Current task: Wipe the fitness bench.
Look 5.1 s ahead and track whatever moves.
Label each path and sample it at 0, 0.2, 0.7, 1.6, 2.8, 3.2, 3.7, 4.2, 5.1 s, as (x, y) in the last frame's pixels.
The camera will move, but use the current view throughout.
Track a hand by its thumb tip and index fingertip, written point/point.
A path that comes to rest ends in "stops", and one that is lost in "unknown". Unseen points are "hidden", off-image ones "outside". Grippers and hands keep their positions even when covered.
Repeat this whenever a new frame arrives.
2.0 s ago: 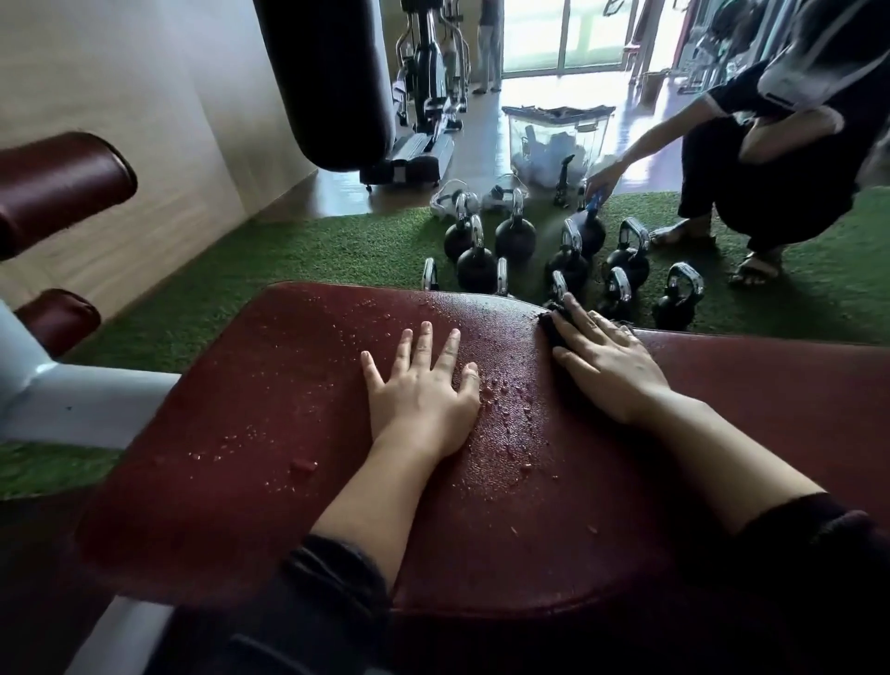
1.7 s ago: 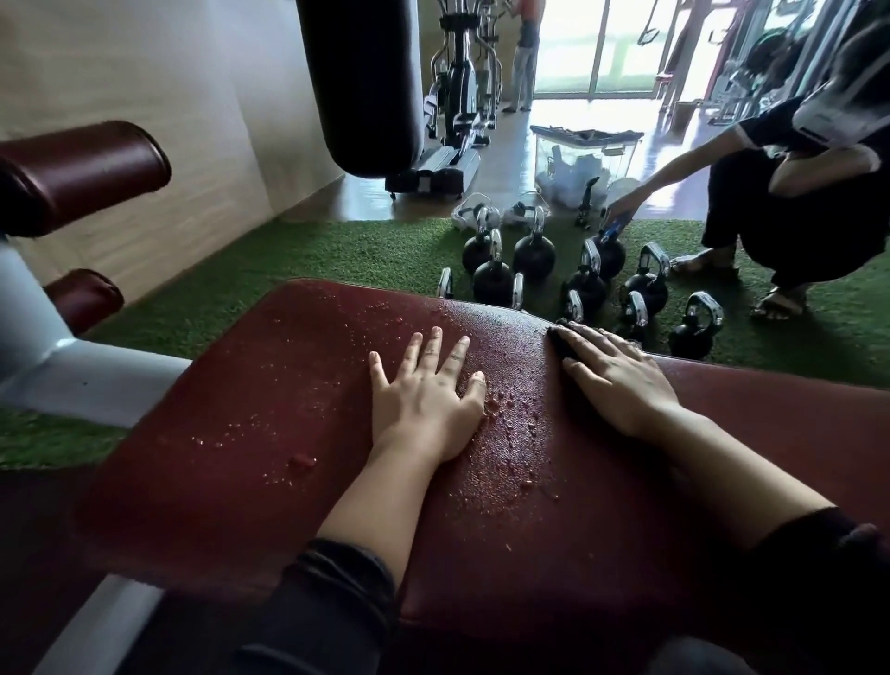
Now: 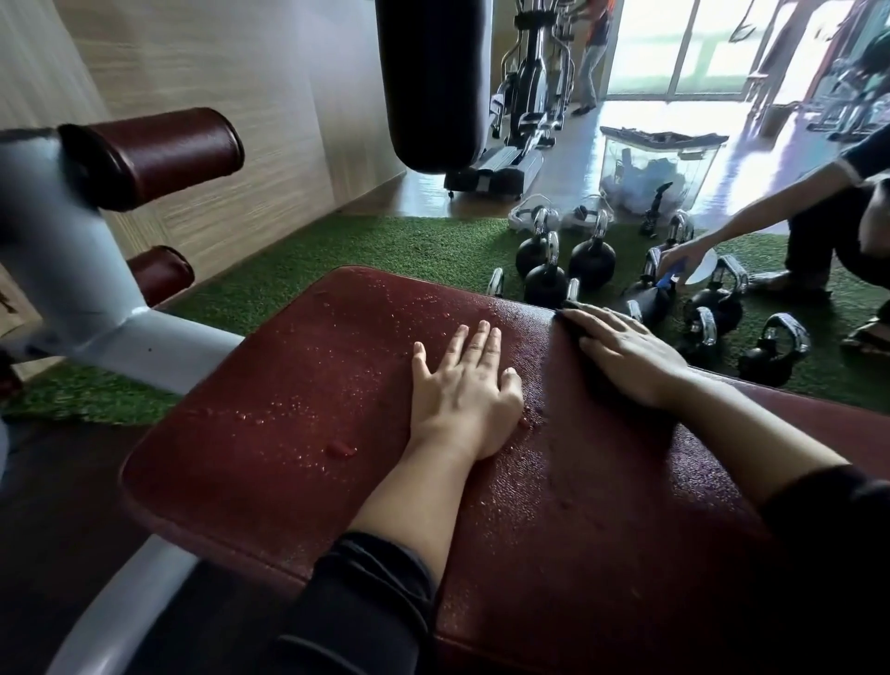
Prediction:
dark cleaning cloth: (584, 338) (553, 354) (640, 407) (632, 463) (619, 529) (627, 620) (585, 474) (533, 520) (412, 494)
left hand: (508, 364)/(493, 317) (502, 363)/(493, 318) (503, 365)/(496, 323) (489, 434)/(495, 383) (476, 430)/(491, 384) (475, 428)/(493, 385) (361, 438)/(369, 389) (330, 448)/(357, 397) (306, 434)/(354, 396)
right hand: (578, 336)/(558, 305) (527, 347)/(513, 310) (625, 433)/(595, 377) (606, 485)/(586, 405) (600, 549)/(541, 474) (643, 661)/(552, 599) (560, 487)/(533, 429) (507, 546)/(463, 463) (394, 525)/(339, 488)

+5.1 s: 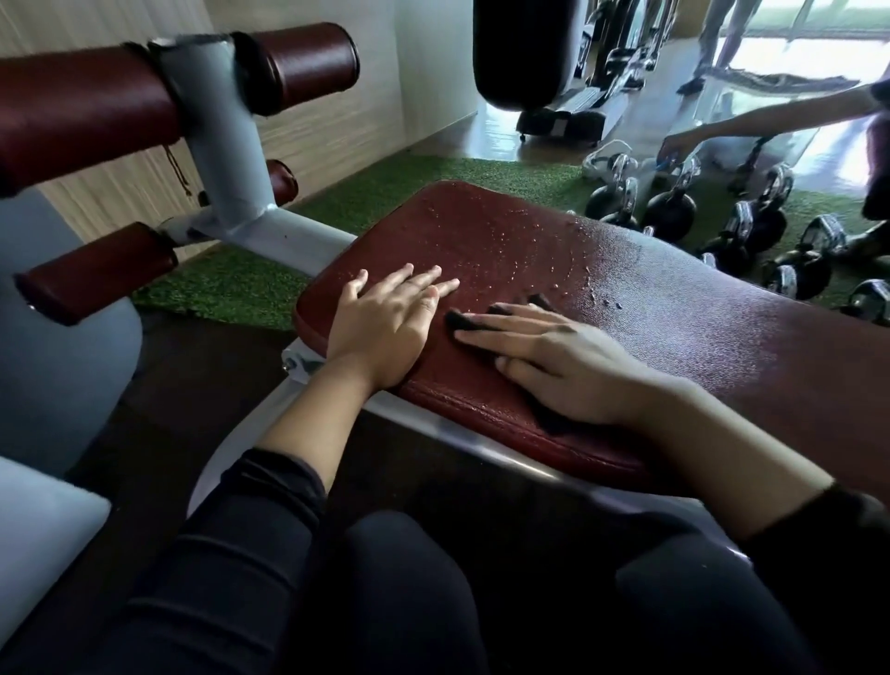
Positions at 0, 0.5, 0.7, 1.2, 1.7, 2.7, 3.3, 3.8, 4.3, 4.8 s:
dark cleaning cloth: (515, 338) (522, 336) (525, 335) (535, 335) (566, 294) (520, 310) (528, 308) (563, 294) (522, 276) (540, 236)
left hand: (431, 291)/(461, 276) (428, 290)/(460, 274) (430, 290)/(460, 274) (442, 287)/(454, 259) (439, 278)/(453, 255) (438, 276)/(450, 251) (441, 278)/(451, 251) (453, 268)/(456, 237) (455, 246)/(459, 216) (457, 243)/(458, 214)

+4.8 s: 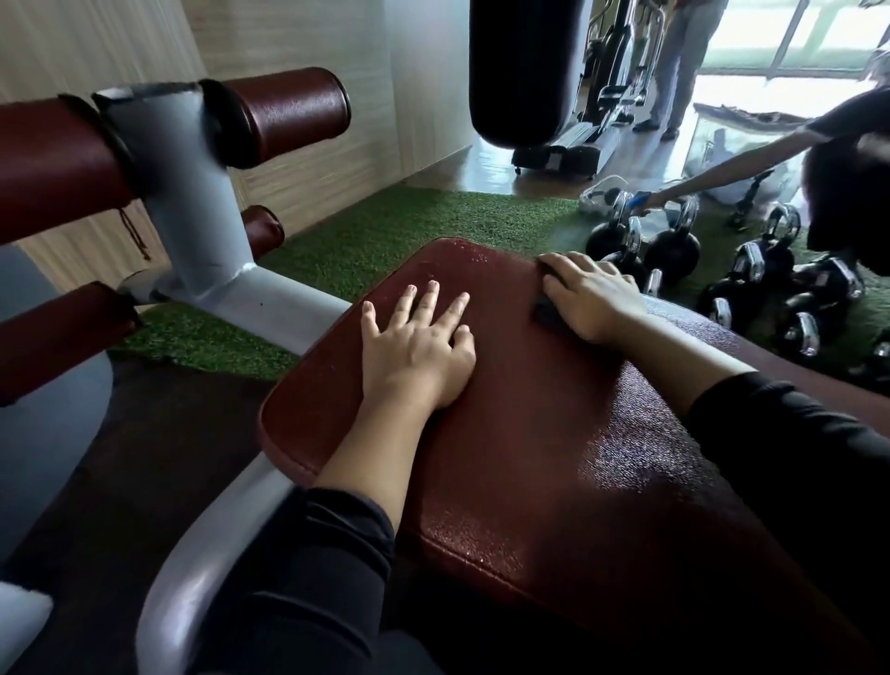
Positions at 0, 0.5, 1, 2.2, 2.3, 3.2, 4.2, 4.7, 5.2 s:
dark cleaning cloth: (556, 303) (535, 304) (571, 334) (461, 266) (440, 268) (474, 284) (477, 287) (462, 293) (391, 287)
left hand: (462, 320)/(463, 283) (463, 320)/(464, 282) (463, 320)/(466, 281) (430, 307)/(396, 267) (426, 304)/(387, 268) (422, 308)/(390, 269) (424, 298)/(393, 275) (352, 352)/(334, 314) (331, 345)/(326, 308)
right hand: (544, 277)/(541, 253) (493, 307)/(497, 270) (531, 332)/(532, 291) (447, 257)/(440, 227) (421, 257)/(407, 233) (468, 293)/(431, 270) (447, 293)/(423, 255) (455, 307)/(450, 255) (369, 285)/(355, 258)

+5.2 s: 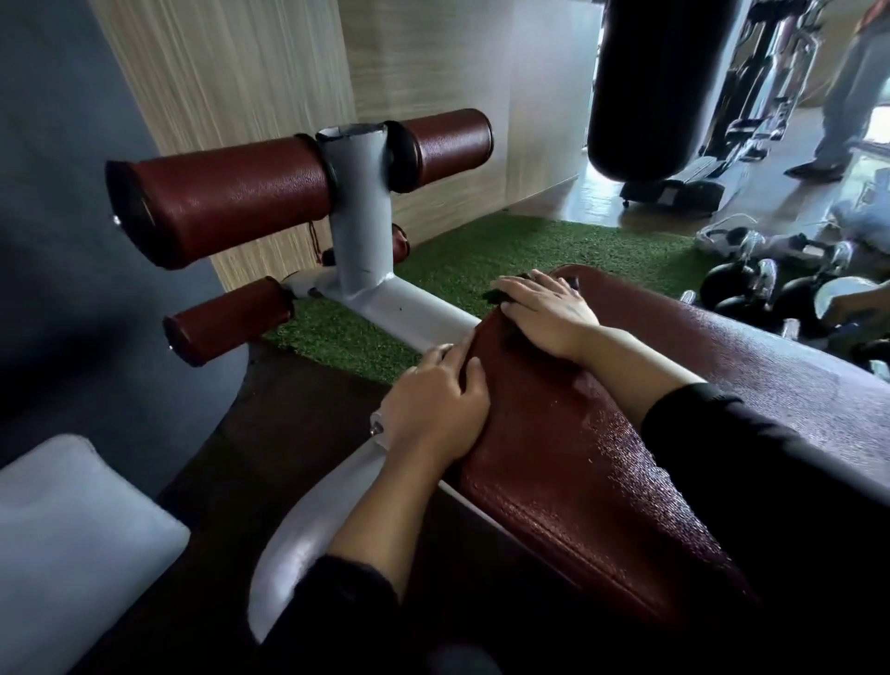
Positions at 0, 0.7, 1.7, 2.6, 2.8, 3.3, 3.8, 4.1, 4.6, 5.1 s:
dark cleaning cloth: (520, 306) (511, 325) (562, 341) (545, 432) (560, 498) (549, 502) (500, 416) (531, 430) (513, 401) (453, 396)
left hand: (472, 351)/(467, 318) (472, 351)/(454, 323) (467, 353)/(454, 325) (446, 366)/(464, 344) (444, 365)/(465, 345) (441, 359)/(463, 343) (438, 348)/(470, 347) (530, 366)/(510, 320) (557, 413)/(548, 361) (477, 404)/(464, 366)
right hand: (502, 302)/(489, 276) (499, 331)/(474, 300) (545, 334)/(526, 299) (472, 439)/(484, 365) (519, 558)/(474, 476) (500, 513)/(458, 451) (469, 407)/(451, 352) (566, 393)/(547, 346) (569, 404)/(553, 367) (570, 402)/(554, 367)

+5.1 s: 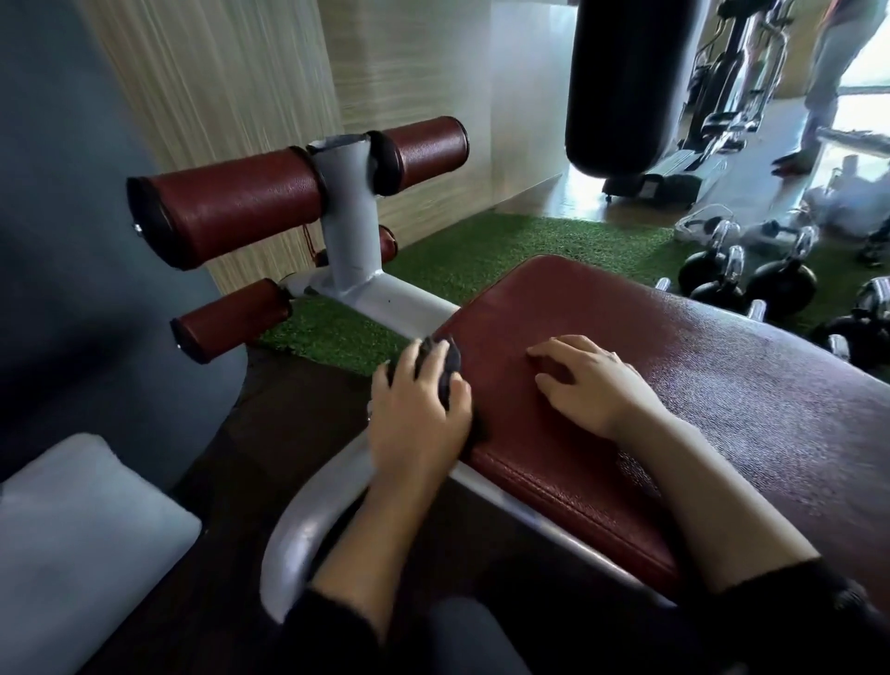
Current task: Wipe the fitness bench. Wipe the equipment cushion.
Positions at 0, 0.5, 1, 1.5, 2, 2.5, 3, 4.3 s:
dark cleaning cloth: (437, 370) (457, 365) (497, 375) (473, 397) (484, 362) (635, 304) hidden hidden
left hand: (457, 375)/(446, 345) (456, 341)/(444, 316) (540, 390)/(526, 363) (456, 363)/(455, 333) (467, 370)/(456, 358) (551, 265)/(521, 254) unknown
right hand: (537, 371)/(524, 342) (534, 375)/(521, 347) (554, 352)/(544, 338) (474, 372)/(475, 328) (502, 374)/(492, 329) (648, 279)/(601, 250) unknown

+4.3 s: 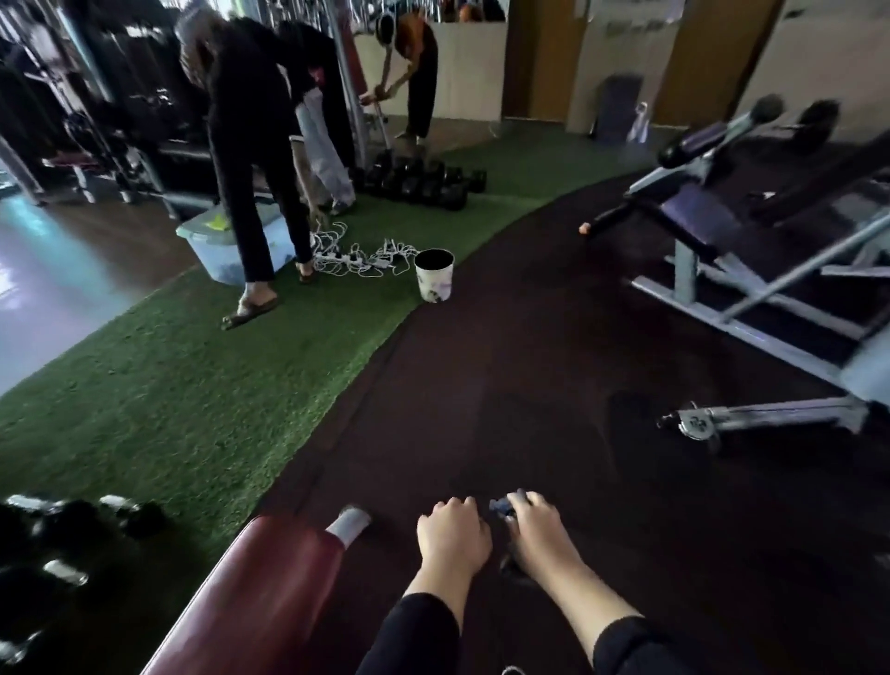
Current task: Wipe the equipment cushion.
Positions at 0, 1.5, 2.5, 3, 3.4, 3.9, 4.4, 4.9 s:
dark cleaning cloth: (506, 523) (624, 252) (688, 195) (725, 197) (715, 222) (709, 242) stops
left hand: (481, 516)/(474, 513) (611, 234)/(609, 237) (682, 179)/(683, 182) (714, 179)/(714, 181) (709, 203)/(710, 204) (703, 226)/(708, 221) stops
right hand: (509, 517)/(504, 501) (635, 239)/(639, 238) (695, 190)/(701, 191) (733, 189)/(738, 190) (722, 215)/(725, 215) (715, 236)/(718, 234) stops

